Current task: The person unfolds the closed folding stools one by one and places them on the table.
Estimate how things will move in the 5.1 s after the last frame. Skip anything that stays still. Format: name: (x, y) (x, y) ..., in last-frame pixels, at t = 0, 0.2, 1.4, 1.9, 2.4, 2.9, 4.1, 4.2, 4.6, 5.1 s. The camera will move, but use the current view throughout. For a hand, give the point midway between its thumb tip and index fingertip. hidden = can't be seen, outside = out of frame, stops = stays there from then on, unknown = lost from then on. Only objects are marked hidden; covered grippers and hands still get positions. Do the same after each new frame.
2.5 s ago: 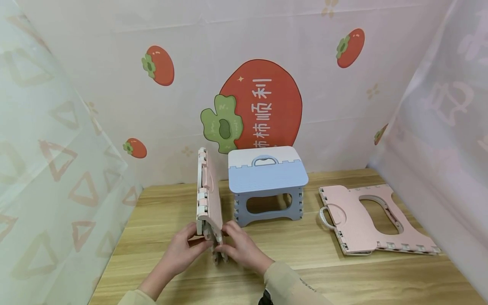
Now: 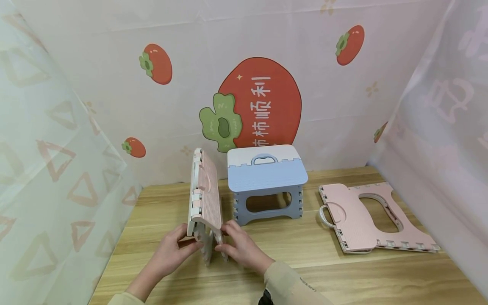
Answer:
left hand: (197, 239) (196, 240) (194, 238) (193, 238) (192, 238) (190, 239) (187, 239) (186, 239) stops

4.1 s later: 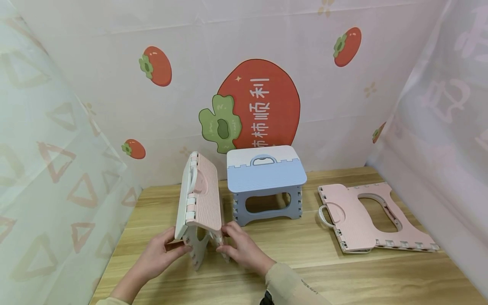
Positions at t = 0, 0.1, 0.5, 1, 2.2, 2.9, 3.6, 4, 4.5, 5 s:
left hand: (187, 240) (186, 240) (185, 241) (183, 240) (181, 242) (178, 241) (175, 243) (174, 244) (173, 244) (170, 242)

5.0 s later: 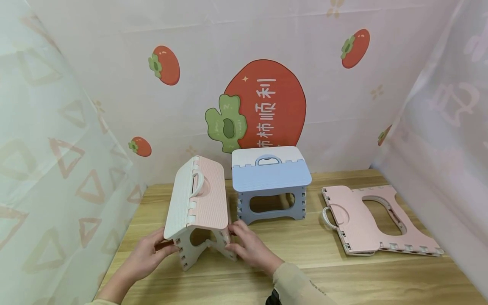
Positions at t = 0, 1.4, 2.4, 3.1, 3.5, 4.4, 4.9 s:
left hand: (175, 239) (172, 241) (172, 241) (145, 218) (156, 206) (179, 197) (179, 198)
right hand: (220, 239) (222, 237) (221, 240) (232, 222) (229, 211) (207, 202) (199, 200)

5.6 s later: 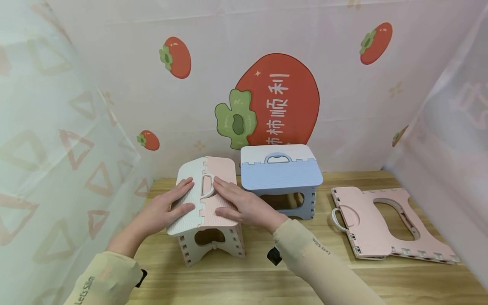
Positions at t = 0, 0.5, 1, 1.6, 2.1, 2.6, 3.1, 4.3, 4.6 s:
right hand: (211, 198) (213, 198) (214, 197) (213, 197) (213, 197) (214, 196) (210, 203) (195, 230) (196, 230)

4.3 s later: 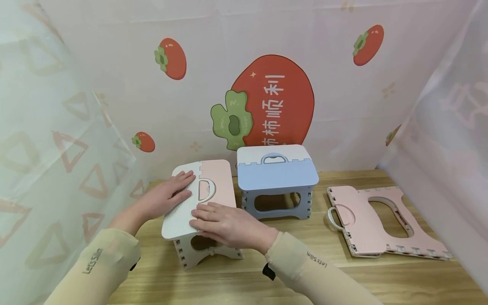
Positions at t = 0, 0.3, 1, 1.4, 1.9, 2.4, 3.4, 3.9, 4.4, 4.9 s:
pink and white folding stool: (201, 209) (200, 211) (194, 208) (190, 210) (186, 211) (184, 211) (184, 206) (186, 202) (189, 196) (192, 191)
left hand: (189, 184) (184, 187) (172, 192) (168, 195) (165, 198) (163, 199) (163, 208) (167, 207) (173, 202) (177, 197)
right hand: (192, 231) (193, 232) (203, 220) (197, 230) (192, 238) (190, 232) (205, 221) (205, 211) (212, 201) (216, 192)

